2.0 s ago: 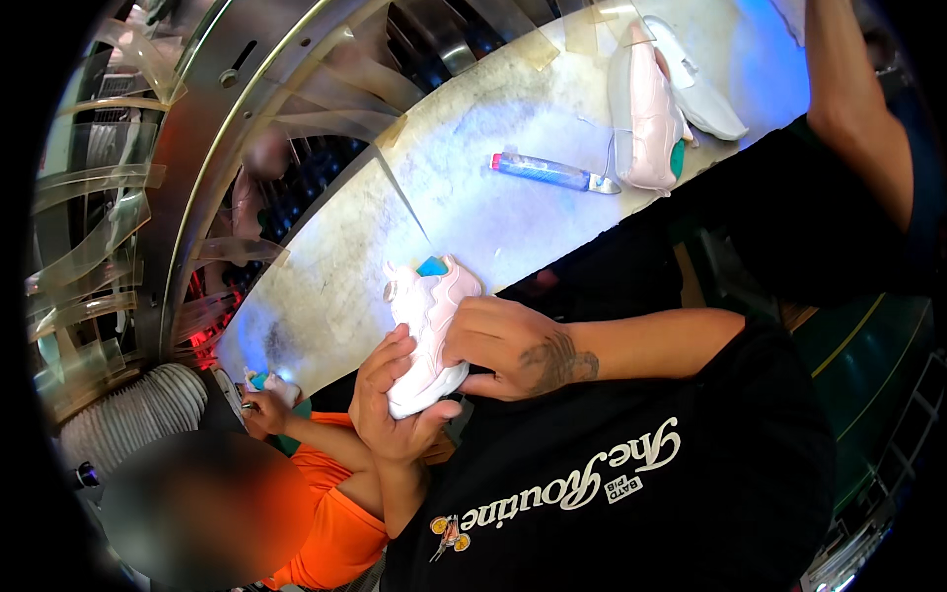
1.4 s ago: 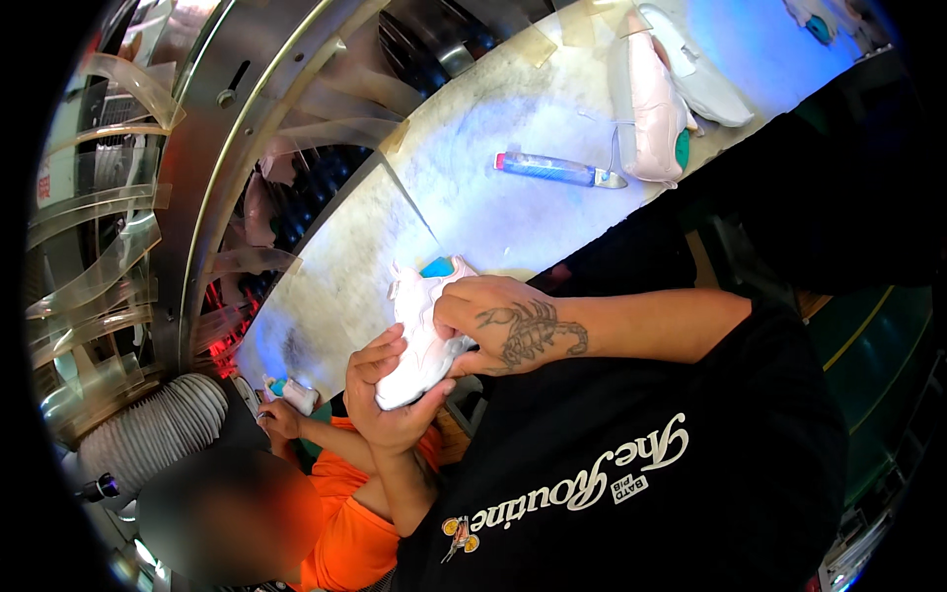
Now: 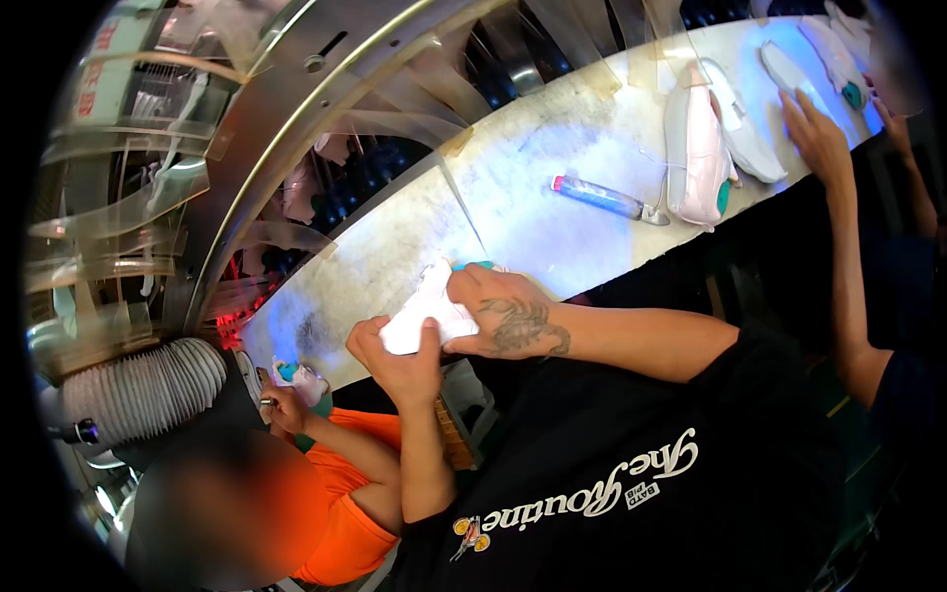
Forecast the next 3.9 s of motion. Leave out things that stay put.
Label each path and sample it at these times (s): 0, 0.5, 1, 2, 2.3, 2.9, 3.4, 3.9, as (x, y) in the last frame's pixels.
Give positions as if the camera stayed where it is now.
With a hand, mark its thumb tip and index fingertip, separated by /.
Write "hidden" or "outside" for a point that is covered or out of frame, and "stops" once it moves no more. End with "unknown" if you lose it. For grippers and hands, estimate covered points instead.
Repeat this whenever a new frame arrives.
pink sneaker with white sole on a teal last: (429, 308) (525, 298) (531, 268) (506, 287) (485, 268) (504, 269) (521, 290) (531, 304)
left hand: (430, 328)/(382, 320) (492, 281)/(491, 261) (561, 360)/(543, 344) (529, 347)/(480, 318) (531, 335)/(476, 280) (550, 341)/(489, 295) (561, 347)/(497, 317) (565, 368)/(495, 316)
right hand: (460, 340)/(462, 293) (494, 254)/(496, 254) (473, 192)/(477, 210) (439, 238)/(455, 233) (522, 301)/(487, 231) (529, 329)/(538, 287) (549, 334)/(551, 301) (557, 351)/(549, 312)

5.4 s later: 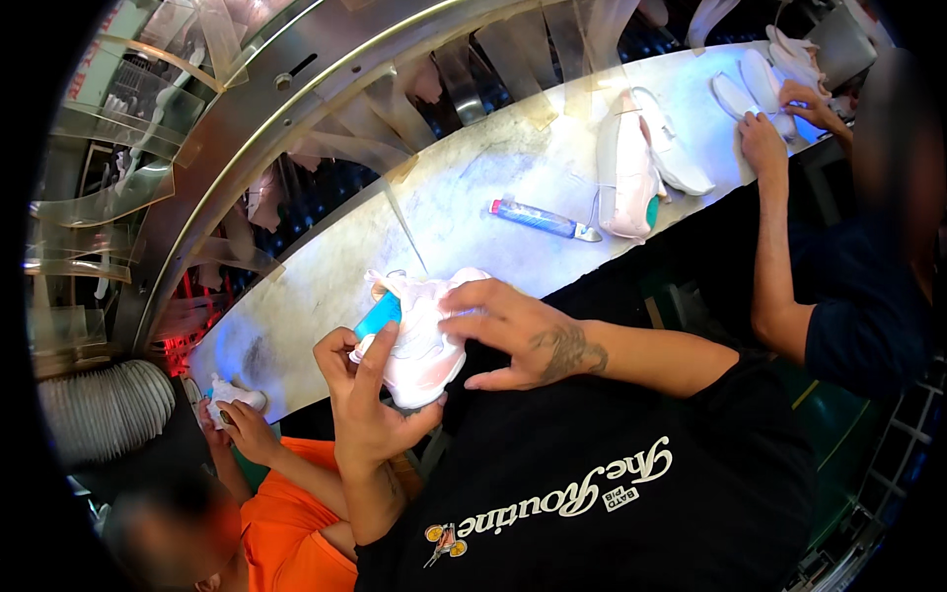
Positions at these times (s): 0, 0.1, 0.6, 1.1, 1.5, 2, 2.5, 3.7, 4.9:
pink sneaker with white sole on a teal last: (419, 334) (414, 340) (405, 340) (404, 338) (401, 340) (397, 335) (403, 330) (421, 321) (431, 274)
left hand: (438, 397)/(390, 327) (436, 398)/(383, 329) (453, 405)/(368, 327) (434, 385)/(376, 324) (426, 392)/(372, 332) (423, 379)/(374, 324) (421, 377)/(373, 321) (444, 356)/(393, 296) (429, 309)/(388, 249)
right hand: (476, 379)/(447, 322) (465, 376)/(440, 341) (452, 367)/(430, 344) (447, 361)/(439, 332) (452, 360)/(437, 334) (439, 364)/(428, 313) (436, 361)/(421, 287) (427, 365)/(441, 272) (520, 229)/(523, 205)

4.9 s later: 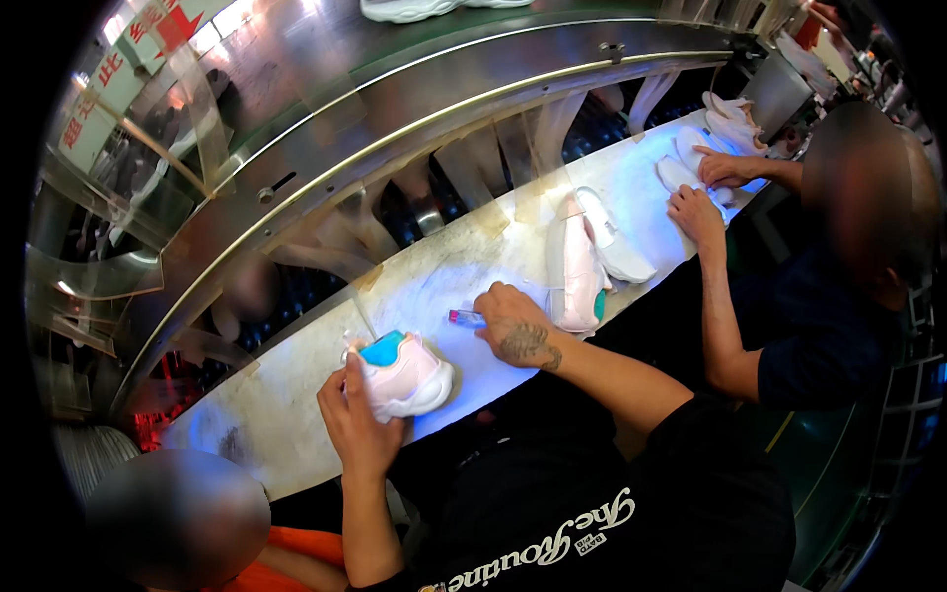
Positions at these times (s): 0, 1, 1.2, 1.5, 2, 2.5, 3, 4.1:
metal scraper tool with pink-tipped handle: (485, 320) (456, 347) (469, 345) (432, 370) (455, 306) (451, 283) (487, 303) (487, 303)
left hand: (399, 409)/(360, 357) (432, 411)/(387, 351) (429, 412)/(384, 355) (425, 406)/(385, 355) (437, 406)/(406, 352) (442, 403)/(400, 361) (439, 401)/(393, 369) (412, 414)/(360, 362)
right hand: (478, 331)/(480, 308) (437, 328)/(449, 345) (457, 316)/(465, 337) (426, 396)/(424, 332) (414, 304)/(425, 314) (433, 300)/(444, 284) (429, 422)/(408, 341) (425, 407)/(419, 322)

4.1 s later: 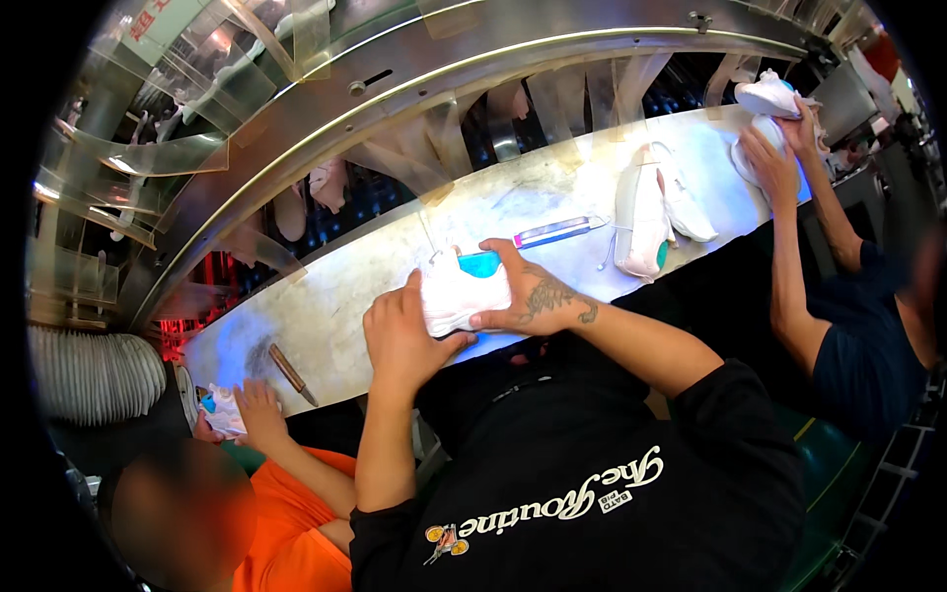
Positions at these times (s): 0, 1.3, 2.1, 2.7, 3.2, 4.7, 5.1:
pink sneaker with white sole on a teal last: (463, 289) (456, 340) (399, 364) (389, 363) (386, 365) (406, 279) (465, 247)
left hand: (462, 334)/(420, 273) (445, 383)/(412, 291) (405, 402)/(378, 358) (415, 407)/(371, 355) (414, 389)/(376, 351) (376, 301)/(364, 286) (436, 320)/(415, 275)
right hand: (479, 325)/(486, 241) (475, 397)/(432, 289) (433, 391)/(403, 304) (427, 380)/(389, 308) (433, 390)/(392, 317) (490, 301)/(482, 263) (484, 274)/(496, 236)

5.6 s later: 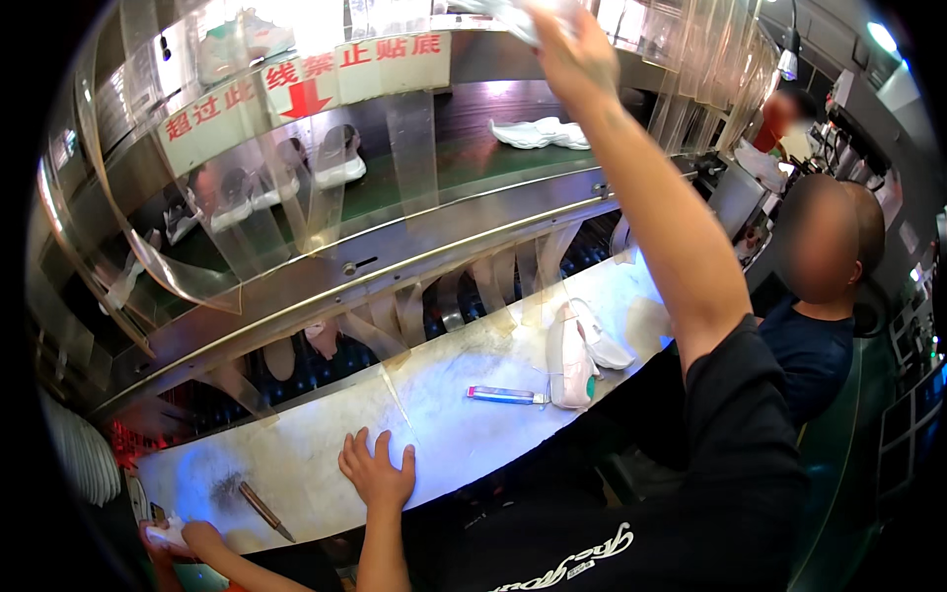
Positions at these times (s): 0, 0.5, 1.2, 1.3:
pink sneaker with white sole on a teal last: (515, 15) (489, 4) hidden hidden
left hand: (407, 452)/(386, 438) (410, 452)/(388, 439) (443, 414)/(432, 391) (442, 402)/(433, 378)
right hand: (531, 23)/(547, 27) (511, 32)/(557, 12) (457, 158)/(489, 129) (457, 158)/(487, 130)

